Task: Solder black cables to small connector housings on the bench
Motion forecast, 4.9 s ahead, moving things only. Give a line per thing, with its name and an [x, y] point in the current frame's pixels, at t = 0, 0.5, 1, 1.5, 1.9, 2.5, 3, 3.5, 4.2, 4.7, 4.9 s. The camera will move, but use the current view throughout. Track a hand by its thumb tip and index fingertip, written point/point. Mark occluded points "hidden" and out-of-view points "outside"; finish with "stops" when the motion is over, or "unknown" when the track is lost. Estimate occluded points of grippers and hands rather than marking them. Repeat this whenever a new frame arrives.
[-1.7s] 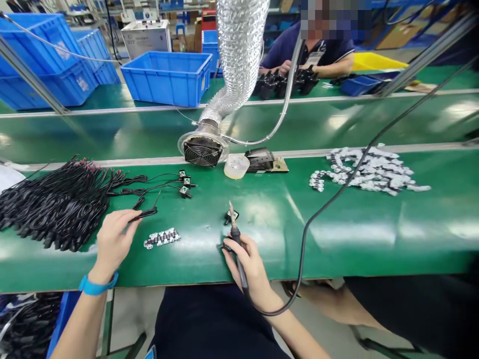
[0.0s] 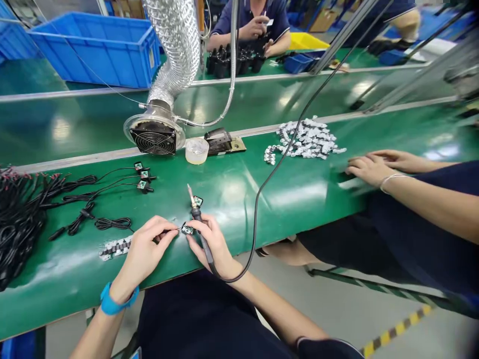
soldering iron: [201, 231] [199, 227] [195, 227] [203, 226] [238, 219] [229, 219] [228, 218] stops
black connector housing: [187, 229] [185, 230] [179, 232] stops
black cable: [114, 223] [116, 222] [119, 222] [114, 228] [112, 232] stops
left hand: [176, 232]/[178, 233] [177, 229]/[179, 232] [174, 235]/[174, 239] [176, 238]/[169, 244] stops
right hand: [193, 237]/[187, 224] [191, 238]/[184, 223] [184, 242]/[180, 222] [191, 233]/[186, 218] [224, 211]/[211, 228] [209, 214]/[199, 231] [207, 213]/[198, 231] [208, 213]/[198, 231] [212, 211]/[202, 229] [207, 211]/[198, 229] [207, 209]/[198, 226]

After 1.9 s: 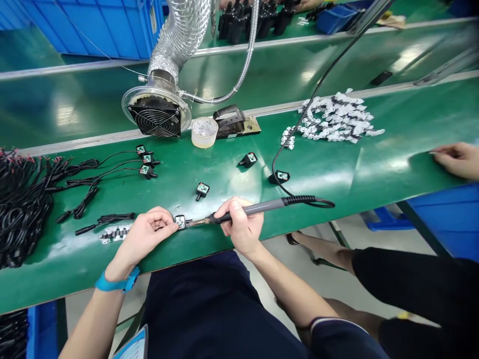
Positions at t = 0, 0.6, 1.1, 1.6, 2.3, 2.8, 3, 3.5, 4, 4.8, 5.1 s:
soldering iron: [247, 209] [237, 209] [235, 208] [234, 207] [236, 208] [234, 206] [233, 205] [239, 206] stops
right hand: [231, 201]/[215, 218] [214, 204]/[202, 221] [212, 203]/[201, 220] [213, 202]/[202, 220] [217, 200]/[206, 218] [212, 200]/[202, 218] [212, 198]/[201, 215] [222, 197]/[209, 214] [213, 201]/[202, 218] [214, 201]/[202, 217] [219, 199]/[206, 217]

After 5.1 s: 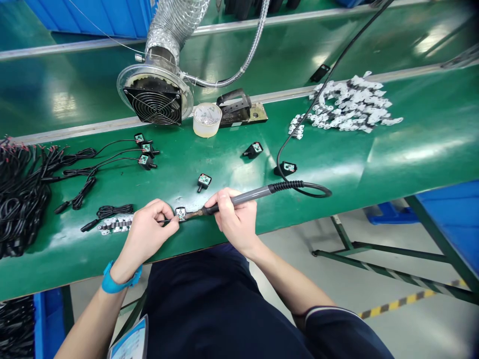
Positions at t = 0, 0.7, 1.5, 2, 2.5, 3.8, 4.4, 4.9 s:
soldering iron: [242, 198] [250, 200] hidden hidden [219, 206] [265, 86] [269, 122] [275, 169]
black cable: [114, 210] [110, 210] hidden hidden hidden hidden hidden [82, 263]
black connector housing: [320, 73] [320, 73] [320, 73] [320, 73] [320, 73] [247, 77] [252, 116] [258, 163]
right hand: [220, 191]/[207, 209] [232, 189]/[215, 205] unknown

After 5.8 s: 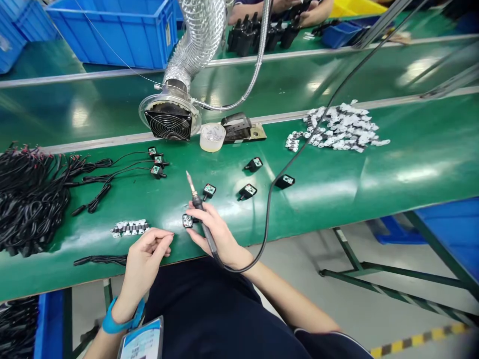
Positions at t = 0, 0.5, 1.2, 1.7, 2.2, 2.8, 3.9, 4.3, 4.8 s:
soldering iron: [202, 217] [198, 219] [245, 218] [238, 216] stops
black cable: [107, 259] [110, 256] [117, 247] [116, 246] [115, 247] [116, 248] stops
left hand: [171, 238]/[173, 239] [174, 232]/[181, 230] [181, 227]/[183, 231] stops
right hand: [191, 230]/[186, 213] [186, 234]/[181, 215] [227, 209]/[212, 223] [217, 209]/[204, 223] [215, 210]/[203, 223] stops

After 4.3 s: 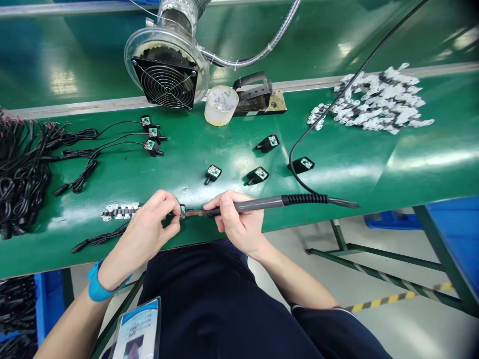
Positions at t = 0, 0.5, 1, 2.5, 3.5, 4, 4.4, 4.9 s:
soldering iron: [249, 205] [246, 207] [248, 207] [278, 214] [246, 193] [241, 197] [240, 194] [240, 192]
black connector housing: [181, 211] [181, 211] [182, 210] [183, 211] [186, 208] outside [34, 102] [143, 167]
black cable: [102, 237] [103, 238] [104, 240] [105, 239] [105, 243] outside [107, 187] [55, 192]
left hand: [174, 217]/[176, 220] [174, 217]/[177, 220] [175, 217]/[178, 221] [174, 217]/[177, 221] [193, 221]/[187, 199] outside [16, 93]/[65, 118] [140, 171]/[138, 158]
right hand: [220, 196]/[205, 211] [217, 199]/[203, 212] [220, 198]/[205, 214] [261, 194]/[237, 193] [235, 186]/[233, 170] stops

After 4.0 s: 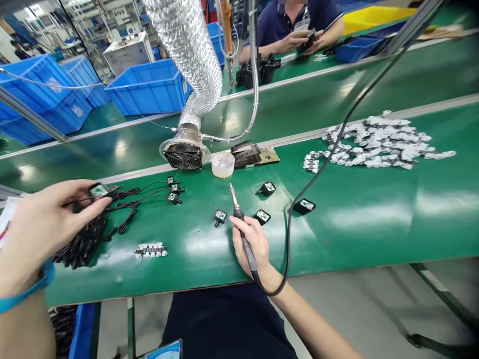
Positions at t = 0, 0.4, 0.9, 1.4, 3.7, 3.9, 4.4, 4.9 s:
soldering iron: [244, 237] [242, 235] [242, 233] [240, 231] [366, 226] [417, 184] [288, 118] [273, 134]
black connector housing: [99, 191] [125, 184] [172, 213] [179, 198] hidden hidden hidden hidden
black cable: [84, 207] [149, 227] [122, 229] [125, 218] hidden hidden hidden hidden
black connector housing: [267, 188] [267, 188] [267, 188] [267, 188] [267, 188] [267, 188] [271, 178] [292, 192]
black connector housing: [262, 216] [262, 216] [262, 216] [262, 216] [262, 216] [262, 216] [270, 202] [293, 207]
bunch of connector housings with cables: [174, 189] [174, 189] [174, 189] [172, 183] [155, 118] stops
left hand: [112, 204]/[103, 191] [121, 182]/[135, 189] [169, 215]/[168, 207] [190, 203]/[181, 178] [175, 204]/[179, 187] [235, 231]/[233, 196] [282, 211]/[285, 175] [302, 215]/[302, 178]
right hand: [238, 230]/[231, 217] [235, 229]/[230, 217] [237, 229]/[231, 216] [234, 229]/[228, 218] [351, 205]/[341, 183] [406, 161]/[373, 143] [289, 98]/[272, 121] [273, 120]/[266, 133]

